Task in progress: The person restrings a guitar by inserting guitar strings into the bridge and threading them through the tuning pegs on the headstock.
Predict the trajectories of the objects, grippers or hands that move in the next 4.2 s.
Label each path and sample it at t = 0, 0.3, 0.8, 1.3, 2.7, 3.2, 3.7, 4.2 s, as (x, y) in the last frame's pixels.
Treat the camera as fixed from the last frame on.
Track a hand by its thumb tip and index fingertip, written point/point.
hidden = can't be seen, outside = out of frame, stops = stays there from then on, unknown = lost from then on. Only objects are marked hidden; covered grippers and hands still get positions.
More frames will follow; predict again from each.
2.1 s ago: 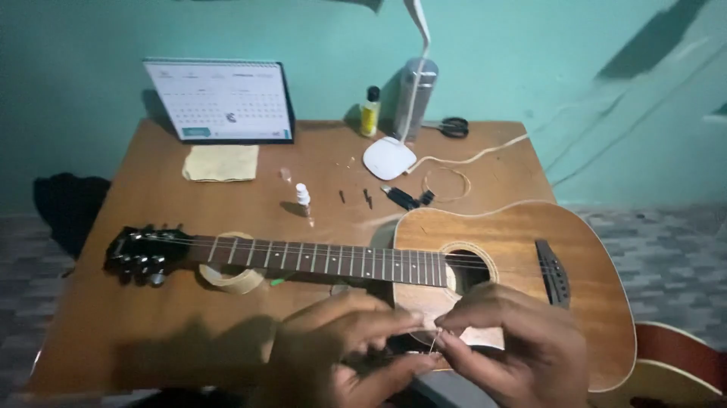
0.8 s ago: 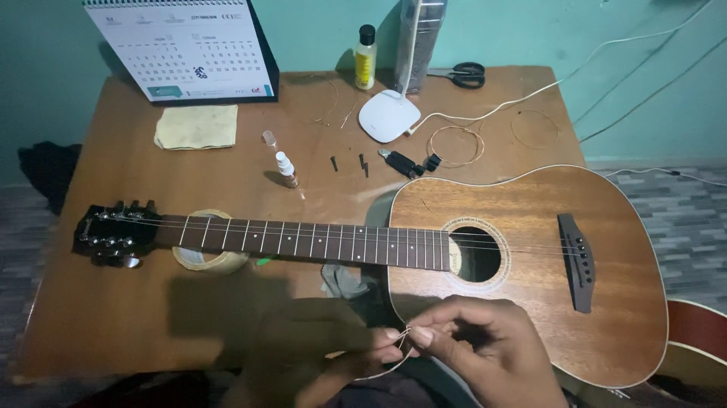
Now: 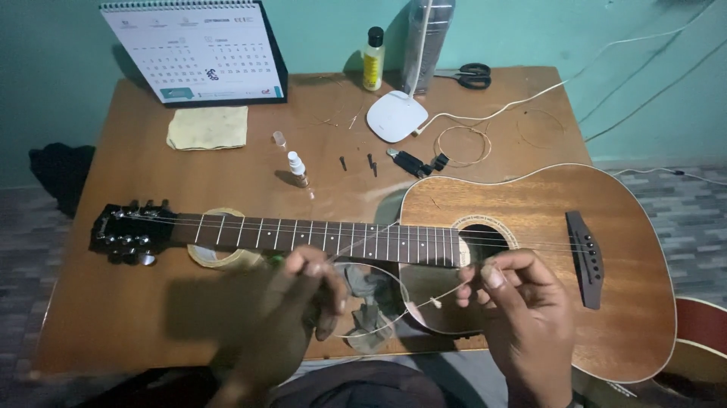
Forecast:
bronze guitar string: (392, 312) (395, 312) (395, 297) (403, 290) (391, 299) (396, 301) (398, 299) (402, 294)
left hand: (319, 265)/(327, 281) (351, 280)/(361, 301) (378, 283)/(391, 296) (368, 271)/(377, 292) (394, 294)/(359, 307) (363, 271)/(359, 293) (379, 281)/(376, 298) (394, 293)/(378, 302)
right hand: (488, 273)/(484, 271) (466, 295)/(471, 289) (398, 314)/(392, 302) (424, 304)/(425, 296) (422, 303)/(417, 290) (418, 314)/(424, 312) (431, 295)/(434, 289) (418, 305)/(410, 292)

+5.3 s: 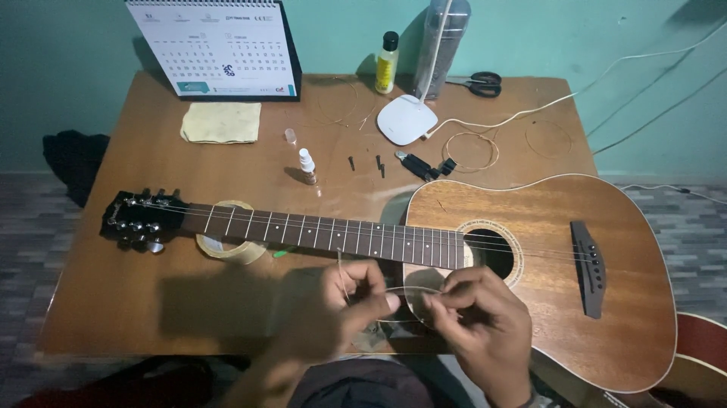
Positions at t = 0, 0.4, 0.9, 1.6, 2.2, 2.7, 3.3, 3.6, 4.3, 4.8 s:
bronze guitar string: (407, 300) (407, 296) (410, 303) (417, 299) (427, 313) (364, 333) (360, 368) (218, 338) (292, 307) (335, 348)
left hand: (394, 300)/(375, 310) (395, 278)/(408, 290) (388, 274)/(397, 290) (401, 291)/(402, 296) (398, 293)/(400, 296) (252, 275)/(250, 314) (261, 312)/(282, 341) (159, 273)/(209, 284) (254, 317)/(249, 347) (292, 344)/(292, 369)
right hand: (425, 303)/(435, 308) (434, 298)/(434, 296) (453, 309)/(452, 315) (443, 288)/(425, 295) (432, 295)/(417, 297) (493, 299)/(469, 309) (392, 346)/(382, 339) unknown

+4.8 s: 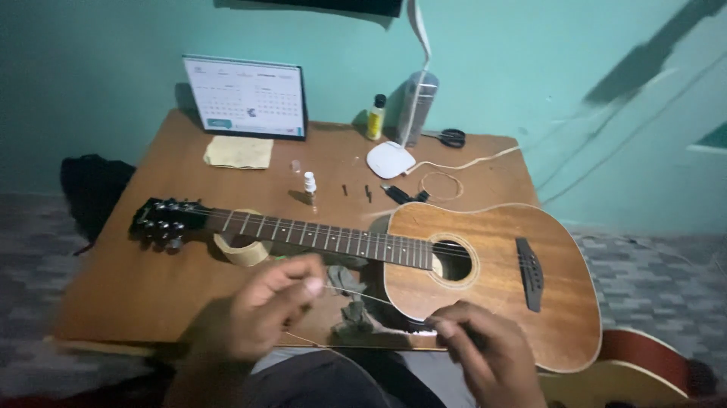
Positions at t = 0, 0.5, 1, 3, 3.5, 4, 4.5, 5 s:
bronze guitar string: (341, 295) (299, 273) (335, 331) hidden hidden hidden (474, 251) (537, 268)
black bridge pin: (369, 196) (369, 196) (369, 196) (369, 196) (399, 184) (435, 169) (566, 269) (557, 272)
left hand: (313, 282)/(309, 306) (272, 273)/(268, 298) (284, 314)/(273, 331) unknown
right hand: (440, 323)/(431, 333) (471, 306)/(471, 296) (381, 347)/(377, 332) (402, 185)/(404, 187) (367, 200)/(377, 200) (435, 178)/(434, 160) (571, 271)/(580, 267) (562, 275)/(569, 267)

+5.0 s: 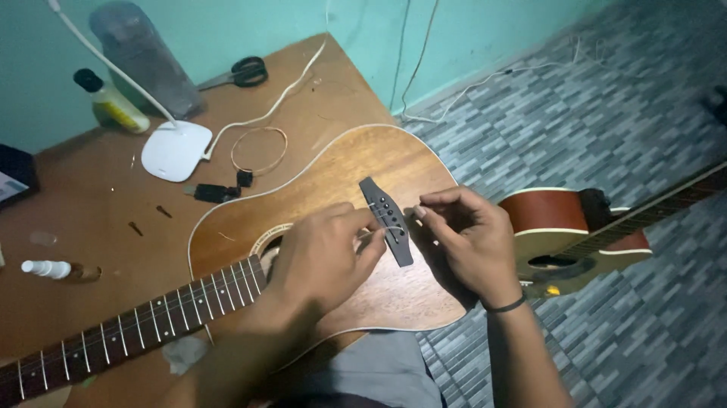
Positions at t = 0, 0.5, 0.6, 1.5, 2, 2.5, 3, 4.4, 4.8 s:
bronze guitar string: (381, 230) (377, 230) (377, 230) (343, 250) (157, 403) (89, 390) (186, 312) (383, 226) (384, 232)
black bridge pin: (411, 211) (402, 219) (399, 220) (389, 224) (389, 224) (389, 224) (389, 224) hidden hidden
crumpled gray cloth: outside outside outside outside outside (220, 398) (451, 217) (397, 218) (400, 220)
left hand: (380, 235)/(375, 236) (390, 228)/(382, 233) (390, 228)/(382, 233) (345, 262)/(349, 274) outside (78, 407)/outside (200, 354)/(184, 300) (387, 238)/(383, 231) (385, 236)/(383, 238)
right hand: (418, 211)/(422, 198) (406, 221)/(405, 211) (406, 223)/(403, 214) (395, 219)/(412, 227) (306, 400)/(309, 400) outside/(217, 398) (458, 221)/(461, 206) (402, 219)/(407, 221) (410, 225)/(406, 224)

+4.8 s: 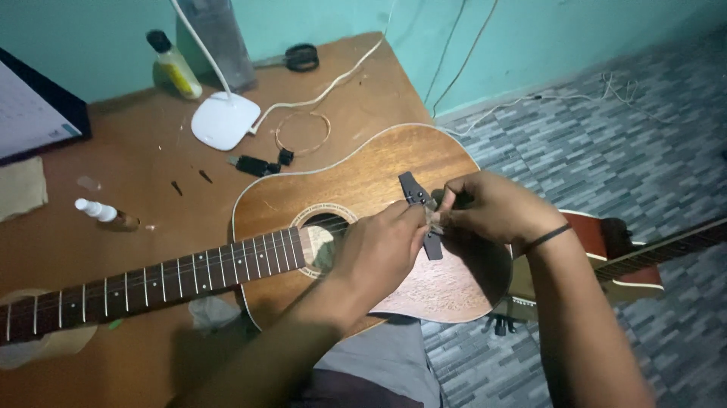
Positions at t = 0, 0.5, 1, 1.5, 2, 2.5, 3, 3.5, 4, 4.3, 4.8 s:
bronze guitar string: (423, 224) (381, 243) (139, 383) outside outside outside outside outside outside outside outside
crumpled gray cloth: (433, 218) (431, 173) (367, 167) (297, 161) (297, 161) (297, 161) (297, 161) (297, 161) (297, 161) (297, 161) hidden
left hand: (423, 228)/(419, 230) (385, 260)/(378, 266) (116, 400)/(129, 387) outside outside outside outside outside outside outside outside
right hand: (444, 223)/(439, 221) (452, 152)/(454, 159) (300, 120)/(311, 118) outside outside outside outside outside outside outside outside

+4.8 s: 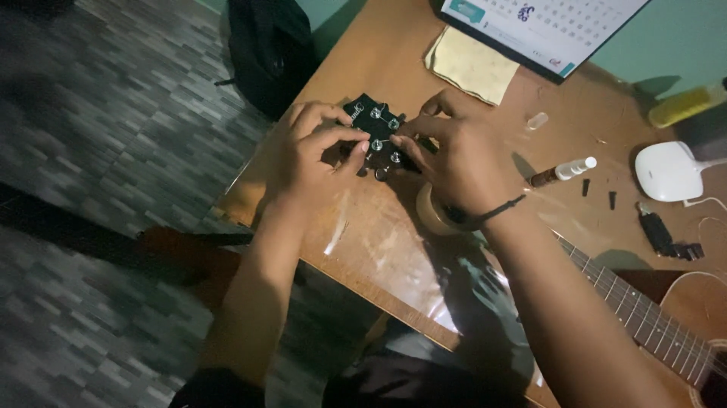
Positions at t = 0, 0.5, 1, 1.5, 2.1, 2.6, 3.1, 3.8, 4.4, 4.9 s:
bronze guitar string: (383, 141) (382, 139) (384, 140) (387, 139) (388, 141) (388, 138) (386, 140) (388, 144) (390, 150) (414, 158)
left hand: (366, 144)/(363, 137) (371, 146)/(371, 142) (372, 145)/(373, 143) (377, 147)/(381, 136) (373, 143)/(378, 141) (377, 144)/(372, 135) (377, 149)/(374, 136) (370, 139)/(367, 139) stops
right hand: (402, 133)/(403, 138) (399, 134)/(402, 137) (402, 137)/(404, 142) (397, 137)/(404, 135) (398, 137)/(403, 141) (403, 134)/(406, 134) (402, 138)/(406, 140) (410, 151)/(408, 140) (415, 163)/(405, 132) (465, 189)/(473, 180)

